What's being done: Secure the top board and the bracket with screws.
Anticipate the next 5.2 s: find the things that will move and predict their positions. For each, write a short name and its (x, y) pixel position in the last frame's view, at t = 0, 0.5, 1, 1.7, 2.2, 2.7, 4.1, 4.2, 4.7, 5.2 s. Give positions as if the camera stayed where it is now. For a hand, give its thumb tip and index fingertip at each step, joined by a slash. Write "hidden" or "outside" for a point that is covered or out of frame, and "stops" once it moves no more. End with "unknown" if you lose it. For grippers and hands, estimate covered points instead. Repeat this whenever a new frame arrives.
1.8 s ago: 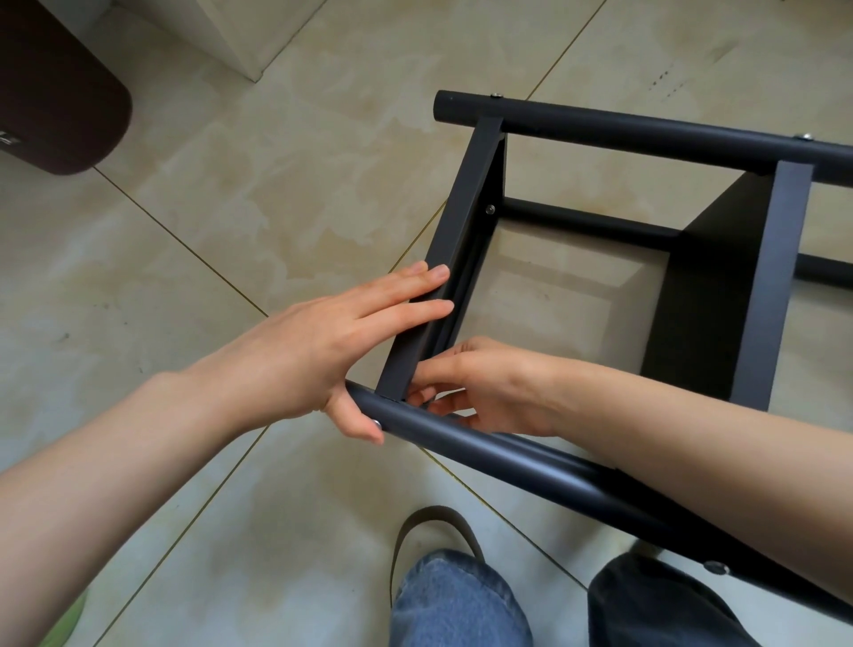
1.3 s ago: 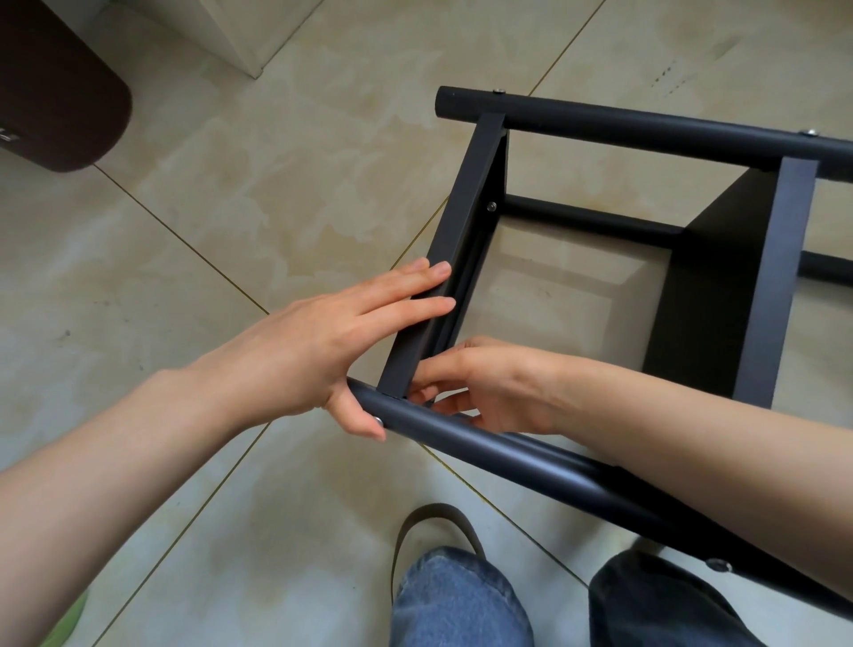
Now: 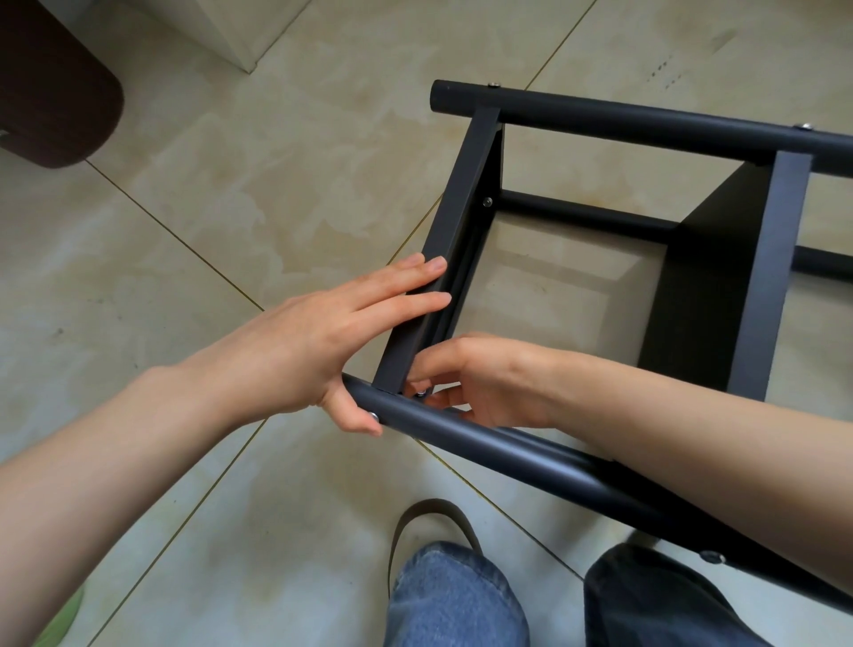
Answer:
black three-tier shelf: (717, 304) (718, 304) (716, 304) (718, 303) (719, 306) (722, 308) (742, 287) (779, 262) hidden hidden
left hand: (373, 432)/(446, 293) (374, 435)/(447, 292) (376, 435)/(448, 290) (377, 433)/(447, 292) (375, 432)/(448, 292) (378, 430)/(443, 296) (226, 211)/(238, 278) (144, 132)/(174, 231) unknown
right hand: (401, 382)/(406, 390) (399, 387)/(395, 394) (400, 384)/(394, 389) (400, 386)/(403, 389) (398, 389)/(405, 394) (421, 388)/(413, 402) (428, 323)/(461, 373) (416, 292)/(446, 354) unknown

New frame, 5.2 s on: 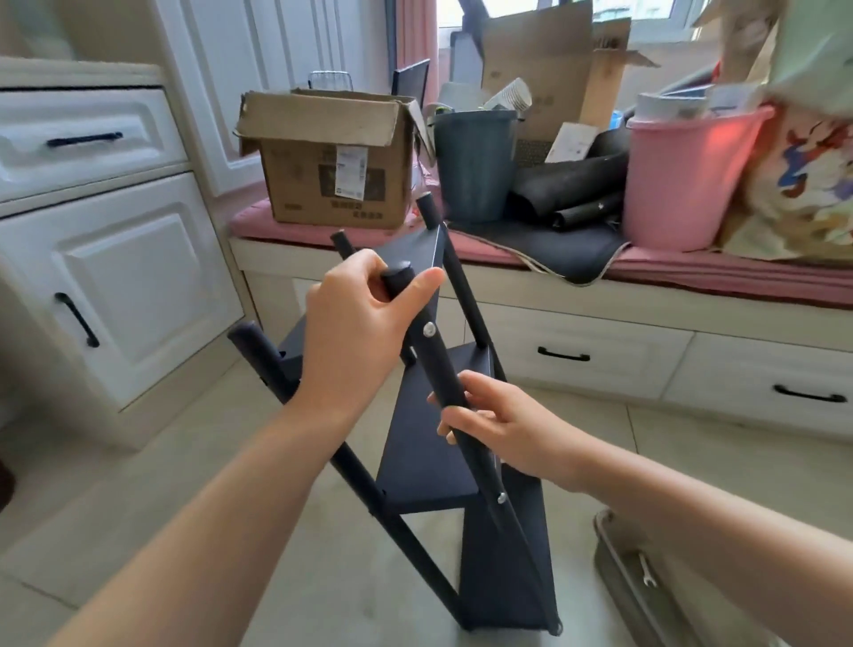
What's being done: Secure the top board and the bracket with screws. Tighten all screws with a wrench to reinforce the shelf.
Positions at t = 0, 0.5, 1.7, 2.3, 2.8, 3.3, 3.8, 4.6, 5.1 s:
black three-tier shelf: (426, 447) (511, 451) (530, 435) (509, 445) (520, 442) (568, 428) stops
translucent gray plastic bin: (660, 587) (660, 587) (660, 587) (660, 587) (660, 587) (660, 587) (660, 587) (590, 611) (600, 611)
left hand: (443, 266)/(404, 292) (584, 305)/(543, 301) (481, 327)/(457, 340) (441, 305)/(413, 306) (507, 346)/(495, 290) (630, 386)/(583, 323) (599, 386)/(569, 332) (604, 385)/(578, 334) (601, 383)/(595, 335)
right hand: (442, 412)/(433, 405) (555, 411)/(550, 395) (596, 421)/(588, 398) (551, 450)/(540, 423) (593, 436)/(581, 430) (670, 485)/(661, 489) (623, 559)/(634, 583) (597, 581)/(588, 586) (584, 560)/(576, 584)

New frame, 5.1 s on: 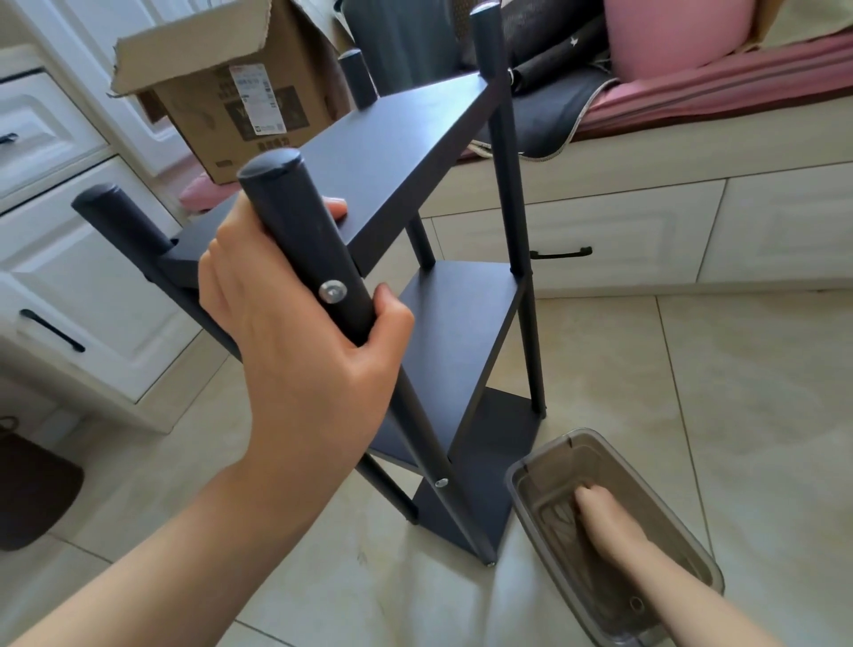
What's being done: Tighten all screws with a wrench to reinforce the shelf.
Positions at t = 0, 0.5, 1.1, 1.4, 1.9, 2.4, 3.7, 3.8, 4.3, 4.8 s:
black three-tier shelf: (446, 354) (445, 351) (448, 346) (448, 346) (448, 344) (436, 368) (350, 449) (357, 454) (355, 433) (321, 427)
small silver wrench: hidden (576, 506) (592, 491) (605, 471) (629, 432) (554, 381) (271, 406) (265, 412) (252, 372) (147, 299)
translucent gray plastic bin: (610, 538) (615, 535) (649, 526) (671, 509) (667, 502) stops
left hand: (388, 283)/(317, 209) (386, 284)/(320, 215) (391, 281)/(335, 210) (389, 279)/(335, 209) (398, 284)/(333, 212) (411, 294)/(323, 227) (69, 424)/(182, 388) (89, 428)/(257, 427) (47, 351)/(229, 409) outside/(164, 359)
right hand: (580, 487)/(571, 514) (589, 501)/(583, 510) (605, 489)/(597, 492) (627, 478)/(619, 492) (627, 433)/(636, 435) (556, 380)/(563, 395) (283, 435)/(275, 423) (283, 446)/(264, 435) (269, 395)/(270, 396) (176, 319)/(172, 347)

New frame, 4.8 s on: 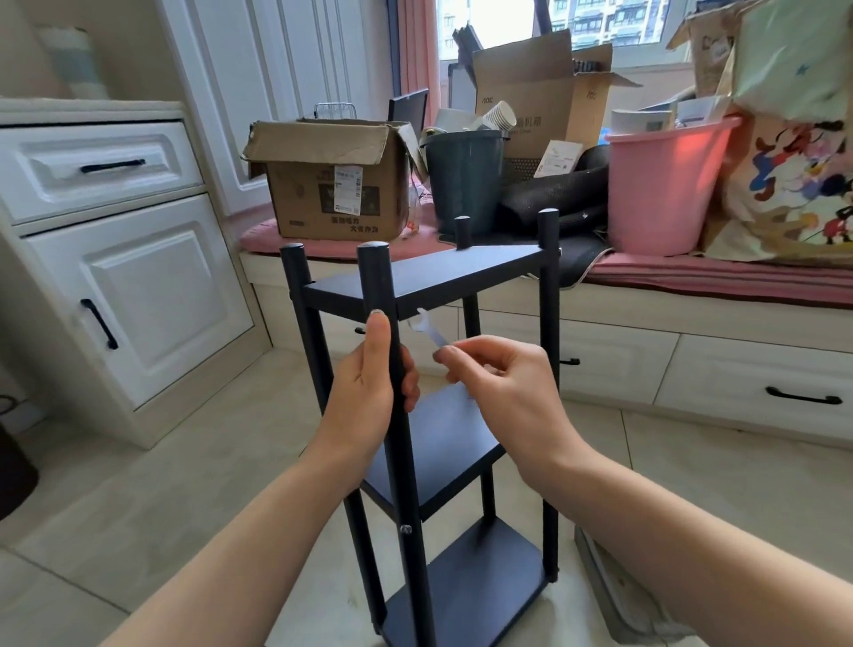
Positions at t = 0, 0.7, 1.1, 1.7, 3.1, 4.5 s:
black three-tier shelf: (443, 440) (410, 434) (402, 430) (386, 437) (377, 443) (382, 436)
small silver wrench: (435, 335) (384, 341) (371, 339) (356, 341) (352, 340) (367, 336)
left hand: (379, 311)/(416, 369) (336, 310)/(361, 340) (324, 310)/(356, 346) (312, 325)/(357, 358) (309, 335)/(323, 309) (307, 333)/(322, 317)
right hand: (443, 349)/(434, 363) (393, 354)/(386, 353) (378, 351)/(368, 355) (360, 351)/(346, 351) (355, 353)/(350, 345) (378, 348)/(364, 344)

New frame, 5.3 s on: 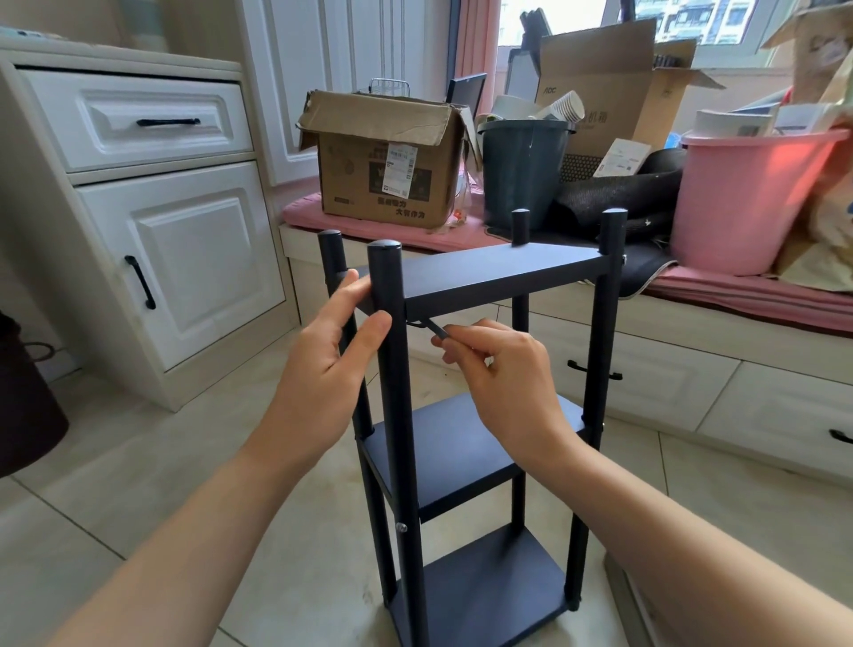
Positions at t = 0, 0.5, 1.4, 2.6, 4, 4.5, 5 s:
black three-tier shelf: (453, 447) (447, 447) (450, 445) (446, 448) (477, 450) (496, 449) (475, 441)
small silver wrench: (436, 330) (424, 332) hidden (423, 332) (497, 337) (648, 350) (629, 345)
left hand: (389, 309)/(397, 265) (411, 329)/(401, 275) (410, 334)/(403, 276) (409, 333)/(399, 273) (416, 336)/(409, 295) (429, 338)/(404, 289) (384, 324)/(358, 270)
right hand: (450, 342)/(434, 337) (432, 349)/(421, 344) (408, 338)/(393, 339) (428, 346)/(422, 347) (510, 356)/(493, 358) (649, 362)/(631, 366) (626, 363)/(618, 367)

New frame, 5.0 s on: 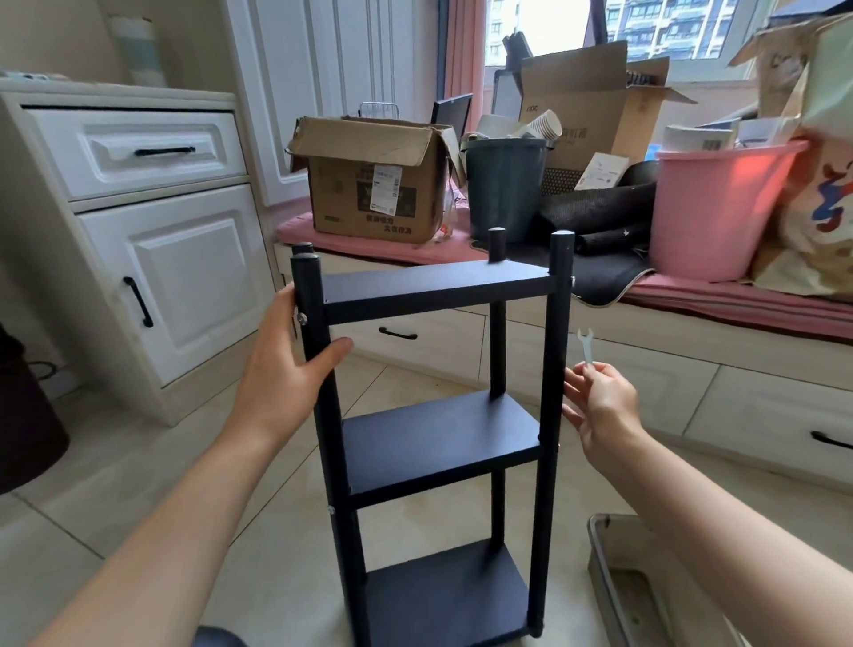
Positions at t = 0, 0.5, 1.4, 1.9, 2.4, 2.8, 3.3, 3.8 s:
black three-tier shelf: (433, 443) (423, 451) (474, 444) (452, 438) (441, 444) (409, 455) (421, 462) (417, 449)
small silver wrench: (586, 351) (572, 363) hidden hidden (484, 379) (448, 385) (438, 390) (416, 342)
left hand: (348, 336)/(322, 288) (317, 325)/(297, 287) (427, 320)/(406, 228) (605, 383)/(558, 320) (487, 329)/(460, 303) (443, 332)/(421, 304) (437, 339)/(432, 285) (396, 324)/(384, 263)
right hand: (585, 368)/(576, 372) (569, 388)/(563, 388) (593, 441)/(579, 427) (559, 431)/(545, 419) (480, 380)/(460, 393) (451, 389)/(436, 408) (443, 401)/(424, 420) (430, 364)/(408, 374)

